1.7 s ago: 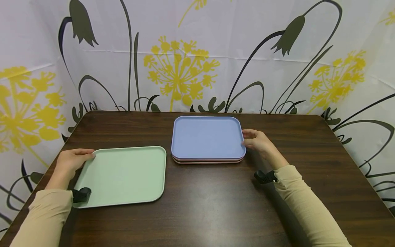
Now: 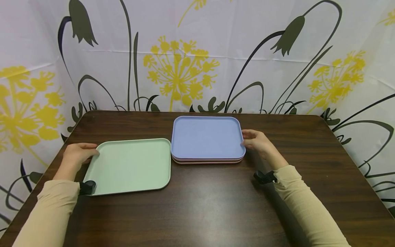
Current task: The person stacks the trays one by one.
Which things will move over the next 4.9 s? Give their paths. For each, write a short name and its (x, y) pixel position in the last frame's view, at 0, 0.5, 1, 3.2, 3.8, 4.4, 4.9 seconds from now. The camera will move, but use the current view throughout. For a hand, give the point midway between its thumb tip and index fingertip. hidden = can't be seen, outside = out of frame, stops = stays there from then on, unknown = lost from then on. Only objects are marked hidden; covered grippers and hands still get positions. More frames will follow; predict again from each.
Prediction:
light green plastic tray: (130, 165) (129, 165) (129, 165) (132, 153) (132, 150) stops

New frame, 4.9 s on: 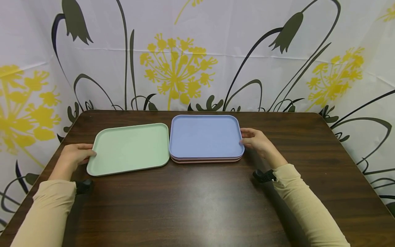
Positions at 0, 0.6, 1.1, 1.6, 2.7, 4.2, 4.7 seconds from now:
light green plastic tray: (130, 148) (128, 147) (126, 145) (125, 143) (120, 138) (132, 126) (137, 123)
left hand: (89, 150) (86, 146) (86, 141) (83, 138) (77, 137) (89, 132) (94, 129)

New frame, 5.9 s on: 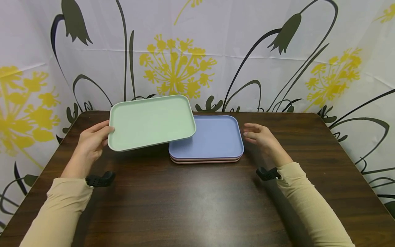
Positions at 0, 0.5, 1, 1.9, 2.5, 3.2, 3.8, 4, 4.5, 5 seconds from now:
light green plastic tray: (152, 122) (161, 123) (169, 125) (183, 130) (191, 130) (196, 130) (200, 131) (202, 131) (205, 131) (206, 132)
left hand: (108, 125) (116, 125) (126, 125) (140, 127) (148, 127) (152, 128) (157, 128) (158, 127) (162, 130) (164, 130)
right hand: (236, 129) (235, 126) (230, 126) (221, 129) (220, 130) (224, 129) (227, 129) (228, 129) (230, 130) (232, 130)

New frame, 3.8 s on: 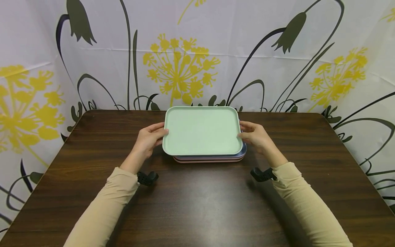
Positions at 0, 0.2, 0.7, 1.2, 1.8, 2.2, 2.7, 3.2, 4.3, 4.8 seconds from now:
left hand: (160, 127) (161, 127) (165, 129) stops

